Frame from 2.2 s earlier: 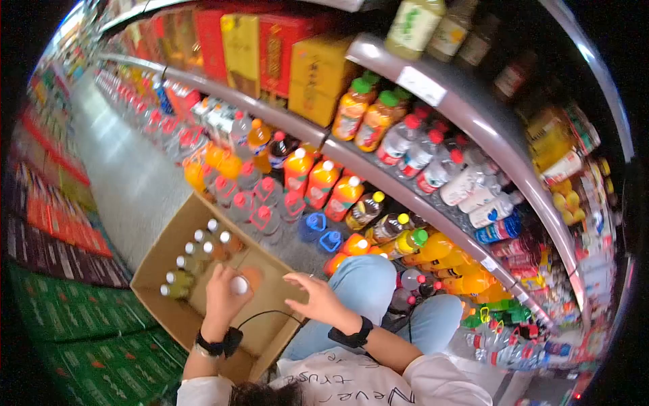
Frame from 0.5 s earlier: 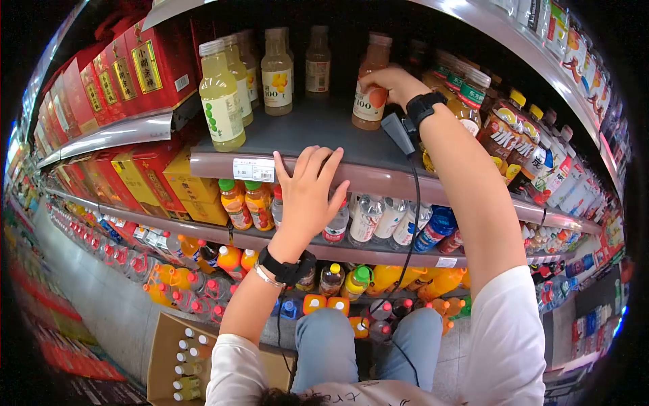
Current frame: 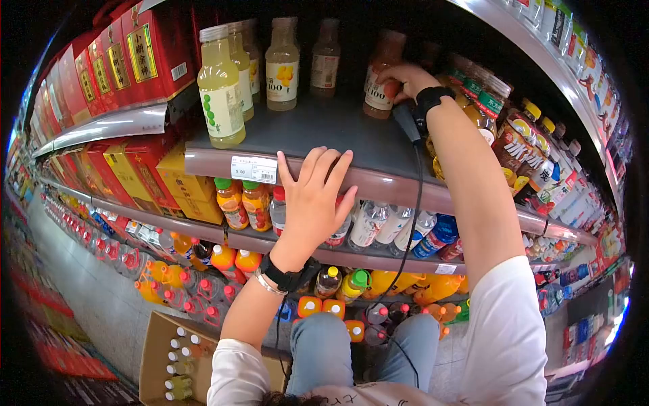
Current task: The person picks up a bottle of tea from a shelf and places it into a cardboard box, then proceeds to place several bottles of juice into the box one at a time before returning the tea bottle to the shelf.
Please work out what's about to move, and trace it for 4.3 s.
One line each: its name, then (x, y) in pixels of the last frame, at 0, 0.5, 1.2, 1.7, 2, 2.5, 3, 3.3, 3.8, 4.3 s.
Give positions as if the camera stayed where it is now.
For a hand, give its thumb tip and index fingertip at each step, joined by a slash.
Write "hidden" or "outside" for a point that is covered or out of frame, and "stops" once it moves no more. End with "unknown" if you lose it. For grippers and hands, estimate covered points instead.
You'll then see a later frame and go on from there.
pink grapefruit juice bottle: (191, 353) (191, 353) (191, 353) (191, 353) (193, 351) (201, 360) (220, 371) (254, 358) (344, 329) (344, 223)
left hand: (349, 190)/(348, 155) (347, 194)/(350, 154) (222, 364)/(220, 364) (194, 359)/(181, 352) (198, 358)/(189, 347) (206, 359)/(197, 357) (214, 375)/(204, 362) (253, 357)/(238, 330) (350, 363)/(348, 310) (337, 273)/(321, 202)
right hand: (392, 97)/(374, 81) (368, 84)/(385, 74) (241, 402)/(237, 396) (226, 382)/(221, 377) (232, 373)/(226, 367) (241, 372)/(236, 365) (245, 378)/(234, 357) (260, 378)/(254, 347) (338, 371)/(318, 327) (326, 284)/(335, 223)

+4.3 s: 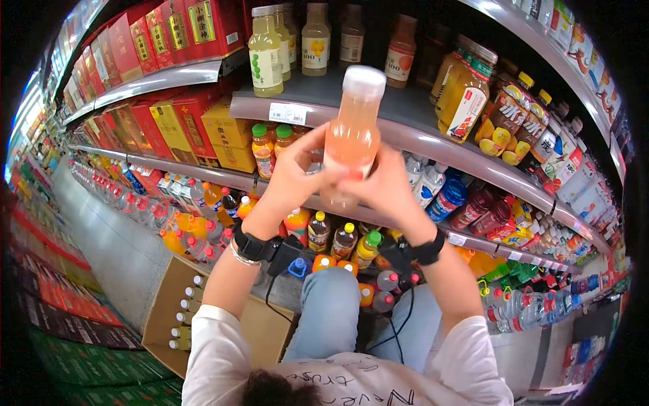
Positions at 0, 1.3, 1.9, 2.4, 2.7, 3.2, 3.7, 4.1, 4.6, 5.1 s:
pink grapefruit juice bottle: (352, 137) (300, 56) stops
pink grapefruit juice bottle: (215, 290) (215, 290) (215, 290) (213, 287) (216, 292) (211, 306) (270, 271) (359, 97) (340, 52) (334, 59)
left hand: (343, 172)/(336, 123) (241, 217)/(240, 201) (208, 325)/(206, 323) (215, 290)/(205, 281) (216, 289)/(214, 285) (209, 306)/(199, 301) (269, 263)/(257, 244) (295, 185)/(293, 159) (230, 241)/(228, 231) (212, 270)/(209, 263)
right hand: (334, 183)/(345, 139) (298, 75)/(329, 52) (223, 314)/(220, 306) (236, 304)/(234, 296) (245, 298)/(244, 291) (236, 307)/(233, 291) (270, 293)/(271, 259) (338, 123)/(350, 93) (329, 64)/(339, 49) (319, 74)/(338, 54)

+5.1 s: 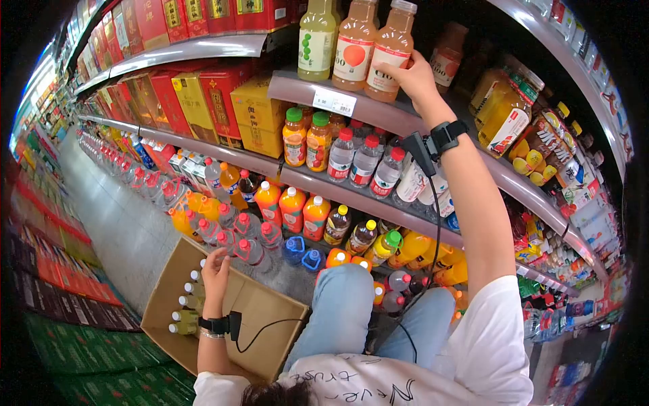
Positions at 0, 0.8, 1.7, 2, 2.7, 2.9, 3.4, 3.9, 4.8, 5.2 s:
pale lemon juice bottle: (211, 267) (211, 267) (223, 287) (230, 303) (377, 221) (451, 104) (430, 61) (425, 64) stops
left hand: (228, 258)/(226, 251) (215, 277)/(210, 272) (224, 288)/(212, 280) (229, 306)/(221, 297) (371, 219)/(366, 170) (375, 186)/(375, 150) (339, 198)/(341, 176) (282, 214)/(283, 200) (205, 297)/(197, 291) (204, 276)/(191, 268)
right hand: (374, 67)/(392, 49) (234, 302)/(231, 292) (251, 297)/(248, 287) (256, 313)/(249, 294) (359, 253)/(372, 212) (433, 128)/(443, 104) (419, 74)/(426, 60) (415, 77)/(427, 64) (236, 304)/(236, 298) (245, 291)/(244, 286)

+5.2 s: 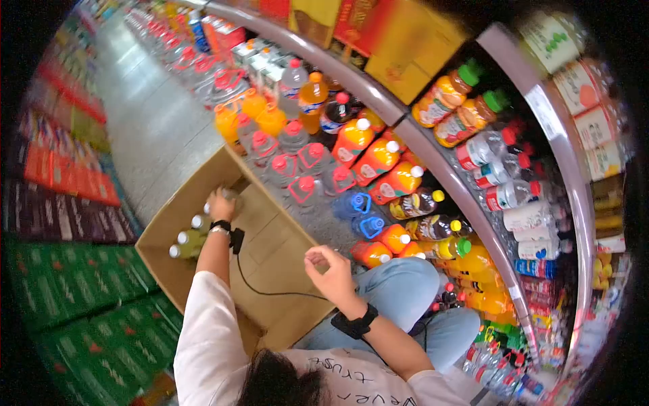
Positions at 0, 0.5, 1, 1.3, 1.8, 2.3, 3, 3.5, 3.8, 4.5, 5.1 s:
pale lemon juice bottle: (229, 198) (234, 209) (274, 252) (416, 276) (623, 232) (619, 184) (613, 179) (621, 193) (616, 198) stops
left hand: (234, 200)/(221, 186) (237, 216)/(226, 207) (275, 260)/(267, 238) (434, 304)/(448, 266) (513, 281)/(529, 249) (457, 259)/(465, 232) (473, 261)/(481, 239) (469, 256)/(474, 237) (461, 247)/(466, 228) (443, 230)/(448, 212) (435, 204)/(437, 192)
right hand: (308, 261)/(309, 254) (310, 266)/(310, 258) (308, 286)/(314, 248) (391, 300)/(418, 251) (618, 236)/(624, 222) (616, 183)/(618, 178) (605, 186)/(611, 177) (609, 197)/(624, 208) unknown

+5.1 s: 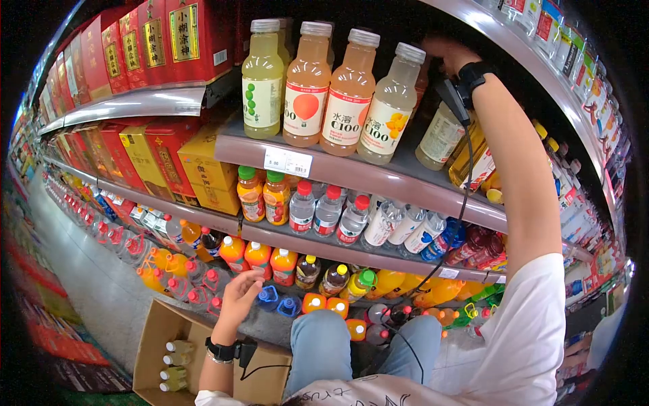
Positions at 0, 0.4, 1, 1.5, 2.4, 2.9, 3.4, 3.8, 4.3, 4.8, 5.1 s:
pink grapefruit juice bottle: (422, 79) (421, 82) (386, 68) (383, 63) (418, 104) (423, 107) (417, 98) (386, 65) (379, 69) hidden hidden
right hand: (443, 70)/(421, 41) (434, 69)/(415, 56) (395, 45)/(392, 45) (373, 46)/(373, 47) (414, 57)/(409, 54) (421, 58)/(418, 55) (409, 56)/(403, 51) (381, 53)/(377, 53) (371, 48)/(356, 48) (381, 24)/(379, 30) (413, 27)/(411, 29)

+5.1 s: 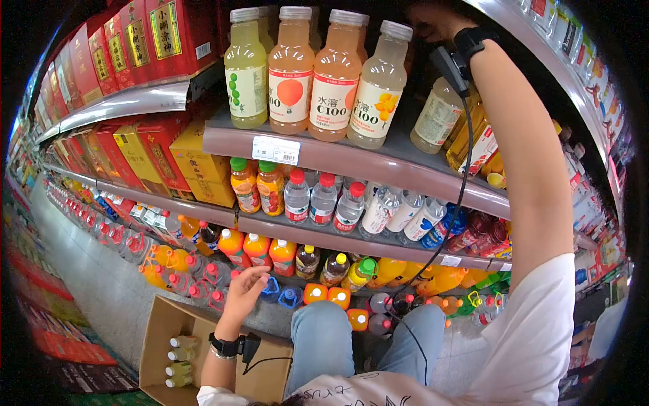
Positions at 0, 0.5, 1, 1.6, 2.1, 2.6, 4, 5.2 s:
pale lemon juice bottle: (439, 112) (439, 112) (439, 112) (439, 112) (439, 112) (440, 108) (428, 98) (390, 166)
pink grapefruit juice bottle: hidden hidden hidden (415, 60) (403, 65) (398, 71) (398, 71) hidden
left hand: (266, 280)/(267, 269) (252, 272)/(254, 263) (246, 269)/(249, 260) (251, 270)/(253, 261) (257, 279)/(259, 269) (270, 295)/(272, 283) (277, 304)/(278, 292) (230, 367)/(231, 367)
right hand: (402, 7)/(401, 10) (391, 7)/outside (394, 11)/(397, 3) (399, 23)/(391, 17) (398, 30)/(394, 20) (437, 58)/(449, 58) (423, 45)/(439, 41) (240, 363)/(238, 356)

